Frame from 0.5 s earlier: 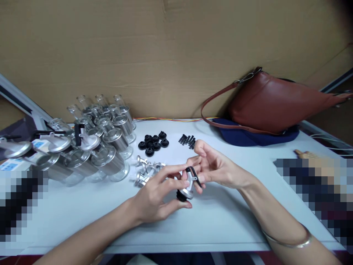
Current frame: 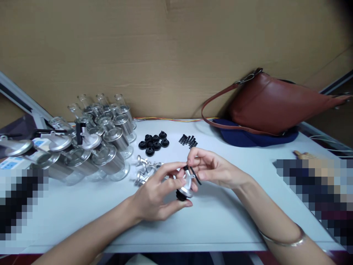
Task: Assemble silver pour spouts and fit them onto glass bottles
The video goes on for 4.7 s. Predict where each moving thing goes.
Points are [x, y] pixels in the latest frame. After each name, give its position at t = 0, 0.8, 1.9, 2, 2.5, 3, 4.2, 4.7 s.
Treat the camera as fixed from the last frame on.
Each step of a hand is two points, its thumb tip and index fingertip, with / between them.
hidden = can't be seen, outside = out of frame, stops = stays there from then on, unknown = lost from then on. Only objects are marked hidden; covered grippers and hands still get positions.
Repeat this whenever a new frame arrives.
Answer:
silver pour spout with black lever and stopper: [186, 185] [184, 187] [183, 184] [181, 180] [177, 169] [175, 166] [176, 167] [175, 170]
left hand: [189, 204]/[189, 185] [183, 199]/[188, 187] [189, 199]/[185, 189] [186, 192]/[183, 185] [179, 178]/[180, 172] [176, 175]/[178, 169] [177, 178]/[178, 169] [179, 179]/[175, 171]
right hand: [201, 177]/[194, 168] [199, 186]/[190, 171] [195, 186]/[183, 160] [192, 175]/[188, 156] [185, 164]/[186, 159] [181, 162]/[182, 157] [182, 159]/[187, 159] [183, 161]/[184, 163]

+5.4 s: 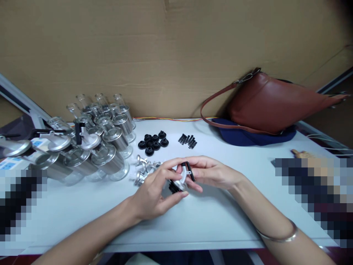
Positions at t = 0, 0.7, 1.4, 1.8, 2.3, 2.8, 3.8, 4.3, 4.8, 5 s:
silver pour spout with black lever and stopper: [181, 180] [179, 177] [178, 174] [178, 174] [178, 176] [181, 177] [206, 150] [211, 148] [213, 147] [211, 144]
glass bottle with steel sleeve: [116, 140] [116, 140] [116, 140] [116, 140] [116, 140] [116, 140] [116, 139] [139, 156] [186, 190] [204, 209]
left hand: [185, 193]/[184, 181] [183, 189]/[182, 178] [182, 185]/[181, 174] [183, 187]/[182, 176] [183, 186]/[183, 178] [183, 189]/[185, 181] [105, 131]/[106, 128] unknown
right hand: [192, 174]/[175, 173] [188, 171]/[175, 171] [189, 173]/[178, 172] [182, 176]/[176, 171] [187, 172]/[172, 170] [185, 168]/[179, 174] [204, 133]/[200, 145] [210, 130]/[204, 141] [214, 130]/[207, 140] [214, 133]/[210, 136]

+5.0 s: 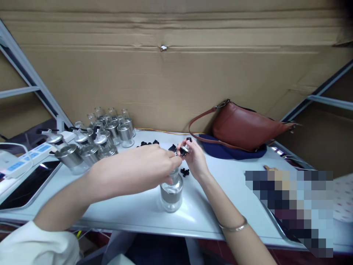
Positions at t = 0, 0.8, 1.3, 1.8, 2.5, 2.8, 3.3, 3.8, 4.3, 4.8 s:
silver pour spout with black lever and stopper: [185, 149] [184, 146] [175, 156] [174, 157] [175, 162] [174, 162] [173, 165] [175, 169] stops
glass bottle with steel sleeve: [172, 191] [171, 181] [169, 181] [168, 182] [168, 183] [168, 183] [168, 184] [169, 188] [171, 188] [171, 189]
left hand: [167, 176]/[166, 177] [176, 177]/[182, 173] [176, 176]/[178, 177] [175, 176]/[178, 176] [172, 153]/[178, 176] [174, 157]/[176, 177] [175, 163]/[176, 176] [175, 169]/[176, 170] [175, 174]/[175, 168] [177, 171]/[173, 168]
right hand: [185, 141]/[186, 144] [193, 147]/[190, 147] [184, 155]/[179, 156] [183, 157]/[179, 157] [181, 159]/[178, 162] [180, 160]/[178, 164] [180, 167]/[179, 166] [180, 178]/[183, 174] [180, 182]/[192, 180] [181, 183]/[192, 179]

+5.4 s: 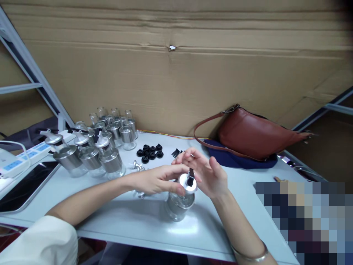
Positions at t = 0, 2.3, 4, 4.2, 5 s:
silver pour spout with black lever and stopper: [188, 183] [191, 189] [94, 166] [94, 161] [105, 142]
glass bottle with steel sleeve: [180, 202] [178, 207] [99, 189] [101, 183] [109, 162]
glass bottle with steel sleeve: hidden [99, 144] hidden [73, 185] [93, 158]
left hand: [191, 193]/[197, 188] [108, 136]/[98, 140] unknown
right hand: [213, 157]/[189, 159] [178, 205]/[174, 185] [88, 181]/[98, 165] [88, 173]/[97, 163] [98, 154]/[110, 141]

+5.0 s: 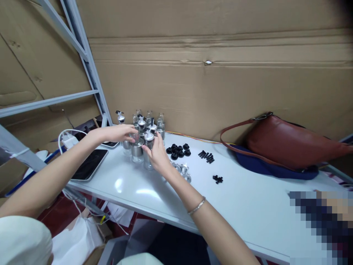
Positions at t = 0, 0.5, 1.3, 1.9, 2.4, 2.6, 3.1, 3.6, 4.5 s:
silver pour spout body: hidden hidden [187, 179] [188, 177] [205, 182] [203, 185] [199, 182] [199, 183] [201, 187]
left hand: [136, 140]/[136, 141] [117, 107]/[119, 108] [111, 124]/[114, 121] [199, 216]/[203, 214] [201, 195]/[193, 188] [200, 194]/[196, 183] [197, 182]/[196, 184] [201, 192]/[207, 186] [202, 198]/[206, 193]
right hand: [143, 145]/[150, 136] [162, 156]/[166, 145] [200, 195]/[199, 188] [193, 181]/[190, 180] [208, 185]/[207, 187] [204, 189]/[204, 190] [200, 190]/[200, 187] [204, 190]/[203, 189] [216, 188]/[212, 188]

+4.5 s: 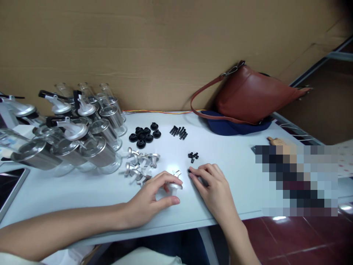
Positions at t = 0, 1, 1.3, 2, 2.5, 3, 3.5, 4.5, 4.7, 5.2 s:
silver pour spout body: [175, 185] [177, 184] [178, 185] [179, 187] [176, 184] [176, 186] [182, 191] stops
small black spout tip: [189, 171] [188, 175] [188, 175] [187, 176] [185, 174] [185, 176] [191, 183] [190, 183] [190, 183] [192, 186]
small black plastic piece: hidden hidden hidden hidden hidden hidden hidden [188, 167] [193, 169] [198, 167]
left hand: [178, 198]/[182, 187] [176, 196]/[183, 187] [179, 199]/[176, 182] [179, 203]/[180, 176] [178, 197]/[178, 174] [177, 198]/[180, 176] [181, 204]/[185, 180] [181, 203]/[184, 180] [182, 203]/[185, 180] [181, 204]/[185, 185]
right hand: [192, 172]/[188, 171] [189, 176]/[183, 172] [189, 178]/[189, 178] [190, 180]/[189, 181] [187, 183]/[186, 177] [189, 180]/[186, 182] [196, 172]/[190, 169] [192, 171]/[183, 164] [197, 170]/[190, 170] [203, 168]/[196, 166]

